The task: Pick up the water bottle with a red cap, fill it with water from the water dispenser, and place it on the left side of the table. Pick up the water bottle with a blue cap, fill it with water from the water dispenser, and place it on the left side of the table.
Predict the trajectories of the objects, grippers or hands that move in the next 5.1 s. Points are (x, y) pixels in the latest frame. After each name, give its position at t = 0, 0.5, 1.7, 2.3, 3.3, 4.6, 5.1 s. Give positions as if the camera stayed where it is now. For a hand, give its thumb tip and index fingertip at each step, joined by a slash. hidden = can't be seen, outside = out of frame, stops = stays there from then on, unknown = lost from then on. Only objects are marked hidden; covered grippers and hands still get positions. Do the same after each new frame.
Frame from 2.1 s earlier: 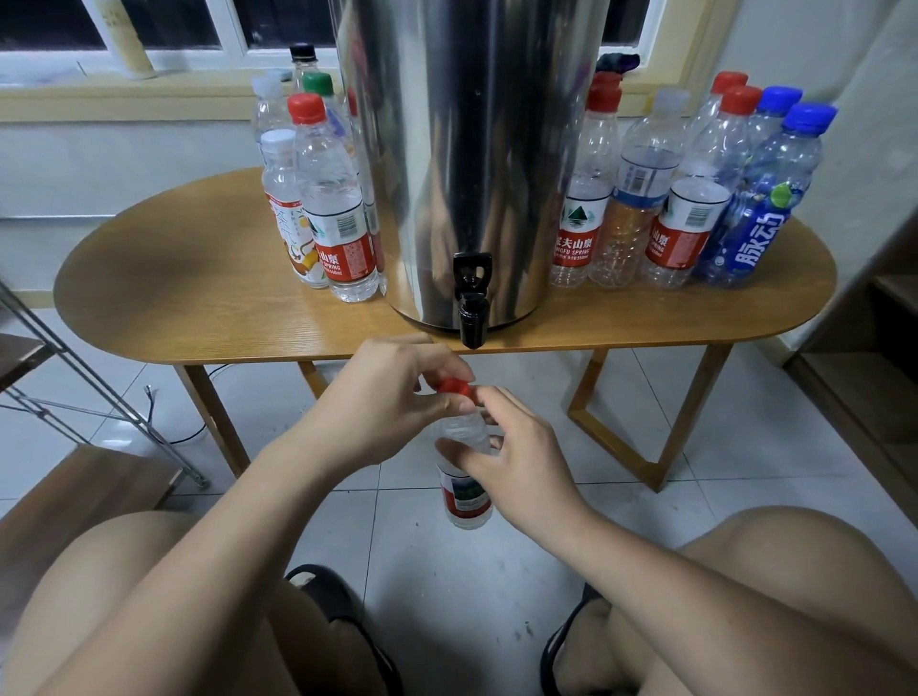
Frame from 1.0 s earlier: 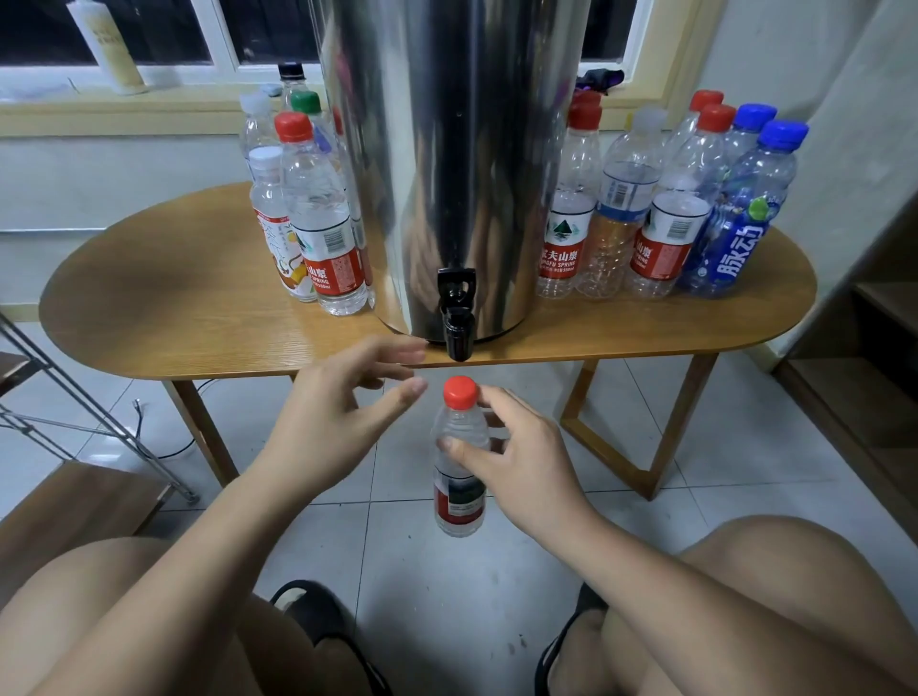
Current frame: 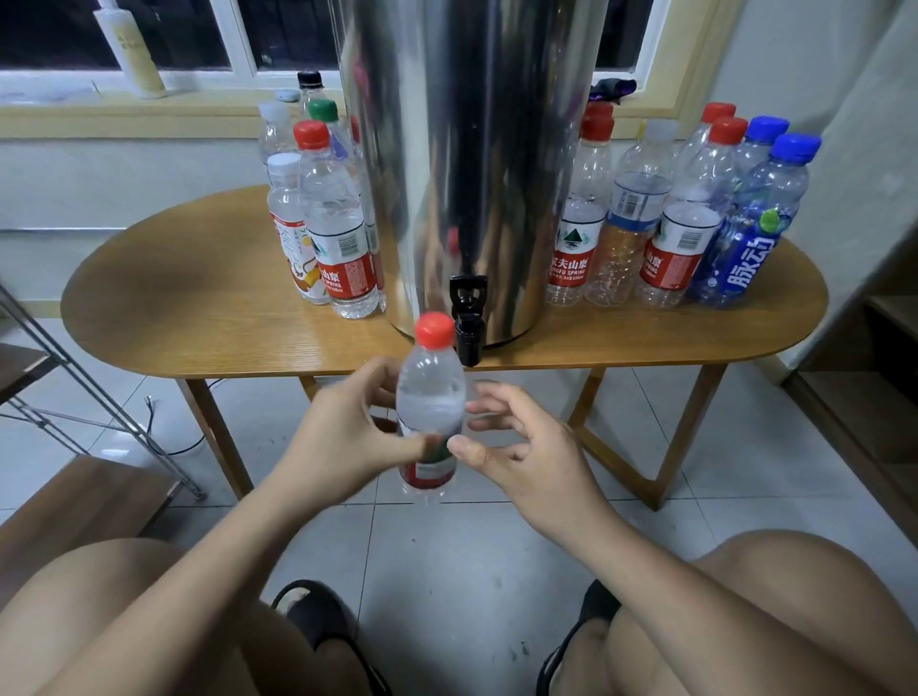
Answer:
clear water bottle with red cap: (430, 406) (300, 278) (246, 219) stops
blue-labelled drink bottle: (756, 225) (756, 225) (756, 225) (756, 225) (751, 228) (471, 483) (468, 500)
blue bottle cap: (795, 148) (795, 148) (795, 148) (795, 148) (793, 147) (464, 402) (453, 427)
left hand: (444, 439)/(425, 383) (320, 284)/(286, 256) (291, 280)/(213, 229) (425, 379)/(413, 375) (477, 415)/(469, 407) (456, 399)/(453, 369) (458, 431)/(472, 390)
right hand: (458, 438)/(476, 383) (456, 441)/(465, 402) (469, 433)/(472, 404) (557, 368)/(560, 358) (713, 252)/(768, 218) (468, 519)/(486, 452) (451, 491)/(469, 422)

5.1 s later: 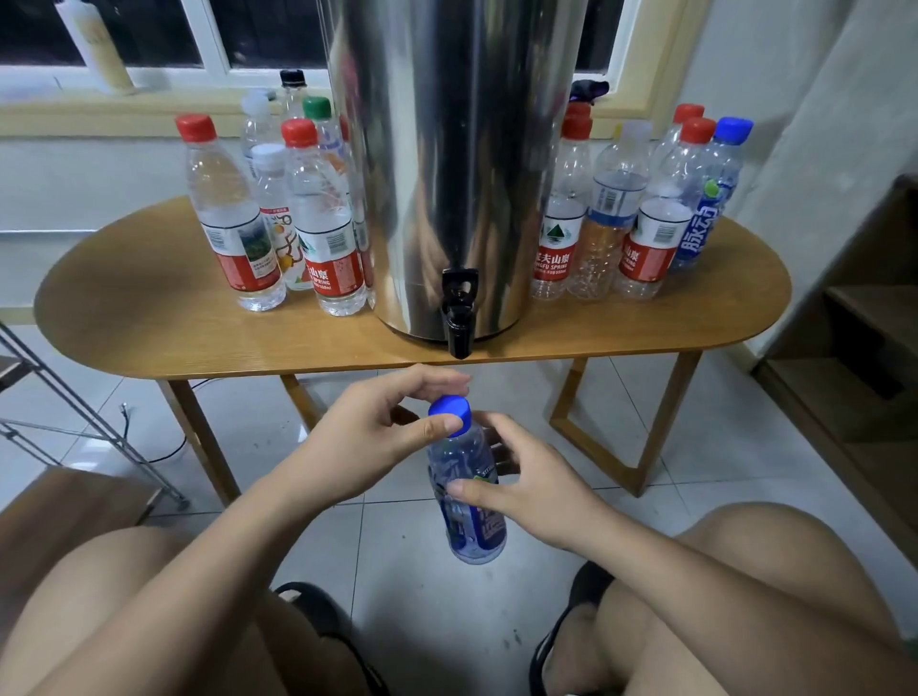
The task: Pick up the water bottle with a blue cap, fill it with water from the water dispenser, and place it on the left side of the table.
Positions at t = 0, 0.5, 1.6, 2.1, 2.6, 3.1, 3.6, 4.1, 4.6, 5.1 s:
blue-labelled drink bottle: (466, 484) (476, 472) (468, 454) (470, 448) (469, 433) (470, 435) (470, 442) stops
blue bottle cap: (449, 415) (436, 417) (371, 335) (370, 347) stops
black dispenser tap lever: (459, 287) (459, 287) (459, 287) (459, 287) (457, 288) (457, 310) (455, 332) stops
left hand: (452, 420)/(465, 380) (473, 426)/(430, 409) (392, 347)/(375, 322) (382, 307)/(362, 284) (454, 304)/(461, 276) (449, 322)/(446, 314) (461, 359)/(456, 326) (444, 400)/(427, 377) (462, 417)/(452, 396) (464, 414)/(453, 392)
right hand: (447, 479)/(461, 413) (450, 483)/(467, 426) (442, 453)/(468, 410) (446, 445)/(471, 403) (448, 428)/(473, 391) (449, 430)/(473, 393) (449, 434)/(475, 398) (445, 436)/(472, 400) (447, 442)/(469, 400) (443, 450)/(469, 400)

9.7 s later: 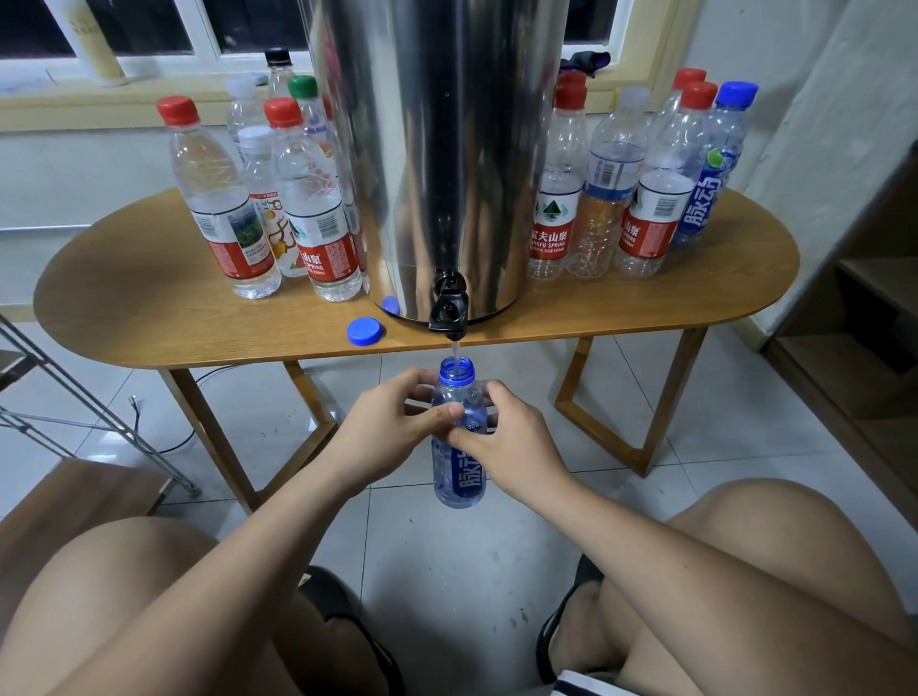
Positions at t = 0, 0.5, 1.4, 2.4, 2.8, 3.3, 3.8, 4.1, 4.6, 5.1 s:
left hand: (459, 402)/(450, 380) (459, 403)/(450, 380) (460, 403)/(451, 380) (460, 403)/(451, 381) (459, 403)/(450, 381) (460, 404)/(451, 381) (460, 404)/(451, 382) (459, 401)/(448, 382) (418, 344)/(408, 311) (451, 343)/(442, 278)

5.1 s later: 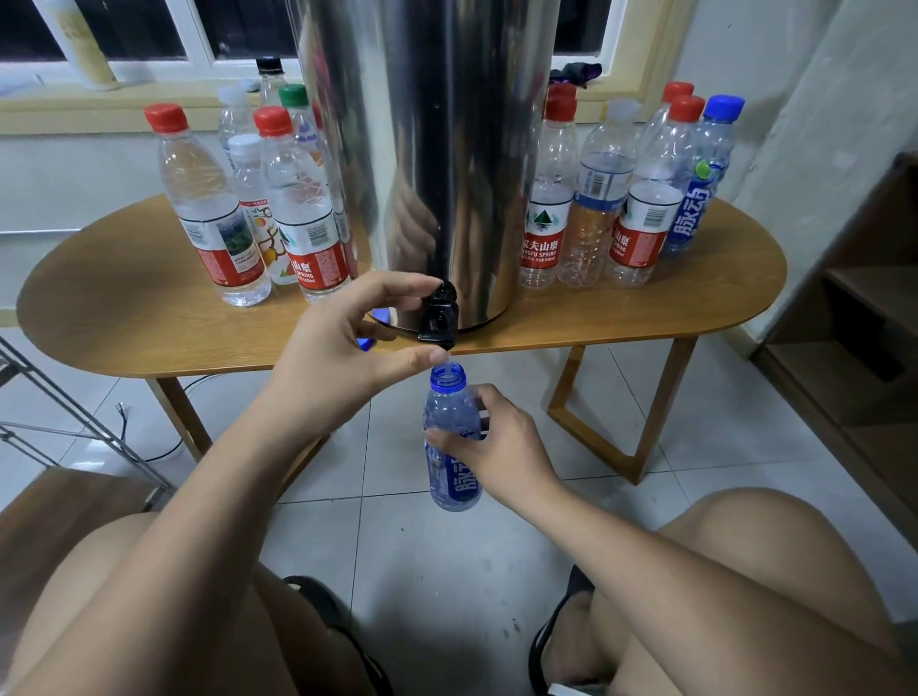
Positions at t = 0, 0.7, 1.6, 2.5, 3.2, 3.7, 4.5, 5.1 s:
blue-labelled drink bottle: (453, 438) (452, 437) (453, 434) (453, 434) (442, 447) (437, 456) (439, 455) (442, 451)
blue bottle cap: (364, 342) (364, 342) (364, 342) (364, 342) (399, 362) (418, 394) (416, 397) (423, 392)
black dispenser tap lever: (439, 323) (439, 322) (438, 277) stops
left hand: (440, 354)/(431, 288) (448, 347)/(446, 308) (436, 269)/(436, 263) (389, 289)/(389, 277) (403, 375)/(405, 346) (443, 415)/(415, 389) (425, 410)/(436, 376) (423, 414)/(450, 369)
right hand: (431, 429)/(459, 397) (431, 428)/(457, 398) (429, 426)/(456, 393) (429, 431)/(455, 395) (420, 447)/(445, 403) (414, 459)/(438, 410) (414, 457)/(435, 410) (419, 451)/(440, 404)

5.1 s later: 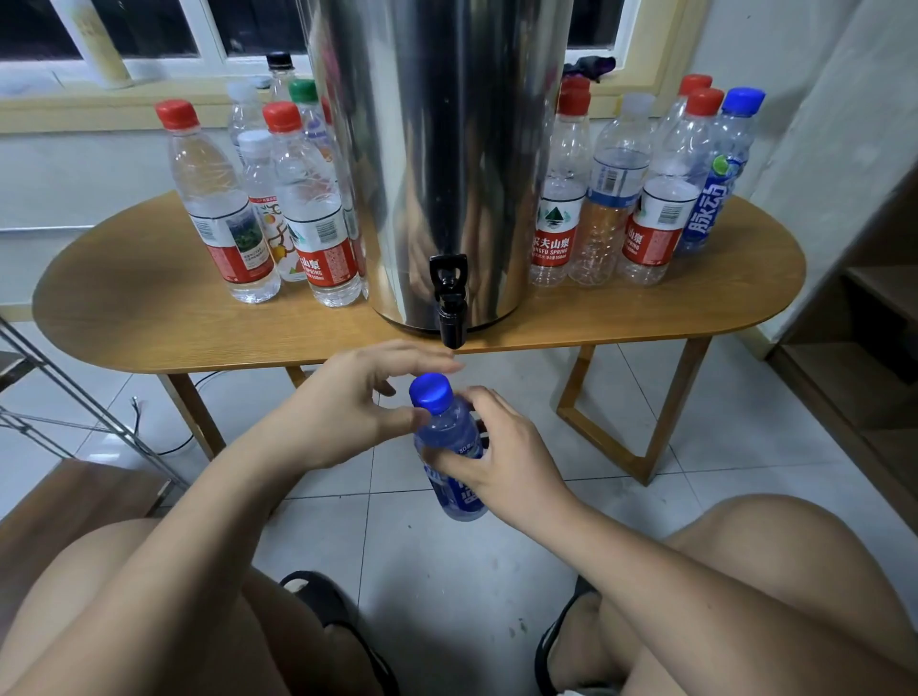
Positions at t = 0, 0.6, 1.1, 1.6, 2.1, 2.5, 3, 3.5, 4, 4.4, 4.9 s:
blue-labelled drink bottle: (450, 451) (455, 448) (465, 434) (464, 427) (421, 370) (314, 260) (295, 235) stops
blue bottle cap: (432, 392) (435, 396) (459, 373) (464, 364) (426, 299) (285, 165) (262, 150) stops
left hand: (431, 414)/(459, 368) (433, 409)/(458, 379) (388, 408)/(417, 351) (479, 470)/(453, 392) (441, 418)/(410, 340) (340, 302)/(297, 249) (322, 263)/(270, 215) (333, 317)/(284, 280) (440, 380)/(438, 377) (472, 386)/(471, 382) (478, 381)/(480, 379)
right hand: (427, 451)/(448, 404) (431, 450)/(451, 397) (447, 428)/(469, 381) (448, 424)/(470, 374) (433, 439)/(456, 376) (431, 443)/(449, 392) (434, 454)/(442, 415) (464, 414)/(472, 390) (593, 316)/(597, 312) (705, 228)/(734, 219) (673, 220)/(724, 195)

